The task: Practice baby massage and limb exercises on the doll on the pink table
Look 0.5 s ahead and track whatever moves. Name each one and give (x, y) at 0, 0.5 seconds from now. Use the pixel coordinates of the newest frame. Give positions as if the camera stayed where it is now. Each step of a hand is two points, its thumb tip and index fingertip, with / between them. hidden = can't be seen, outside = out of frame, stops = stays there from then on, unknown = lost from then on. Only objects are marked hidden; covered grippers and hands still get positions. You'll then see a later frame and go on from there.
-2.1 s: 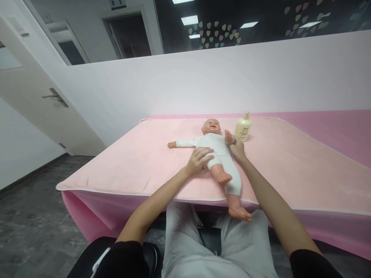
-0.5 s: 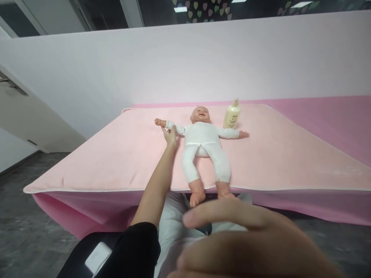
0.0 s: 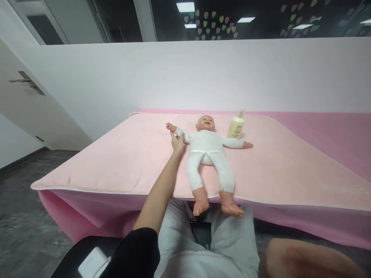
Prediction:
left hand: (183, 134)/(171, 129) (193, 138)/(193, 126)

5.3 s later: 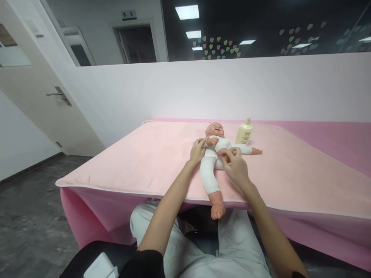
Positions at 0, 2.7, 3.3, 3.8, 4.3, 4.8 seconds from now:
left hand: (205, 146)/(207, 137) (176, 142)/(176, 138) stops
right hand: (224, 158)/(221, 155) (257, 143)/(259, 145) (254, 146)/(258, 146) stops

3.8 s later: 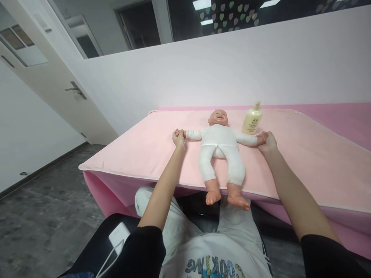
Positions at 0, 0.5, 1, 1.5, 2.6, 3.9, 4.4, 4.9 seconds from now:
right hand: (262, 134)/(266, 134) (259, 133)/(262, 134) (260, 133)/(263, 134) (263, 132)/(264, 134) (262, 131)/(265, 134) (271, 133)/(268, 134) (261, 133)/(264, 134) (262, 133)/(265, 135)

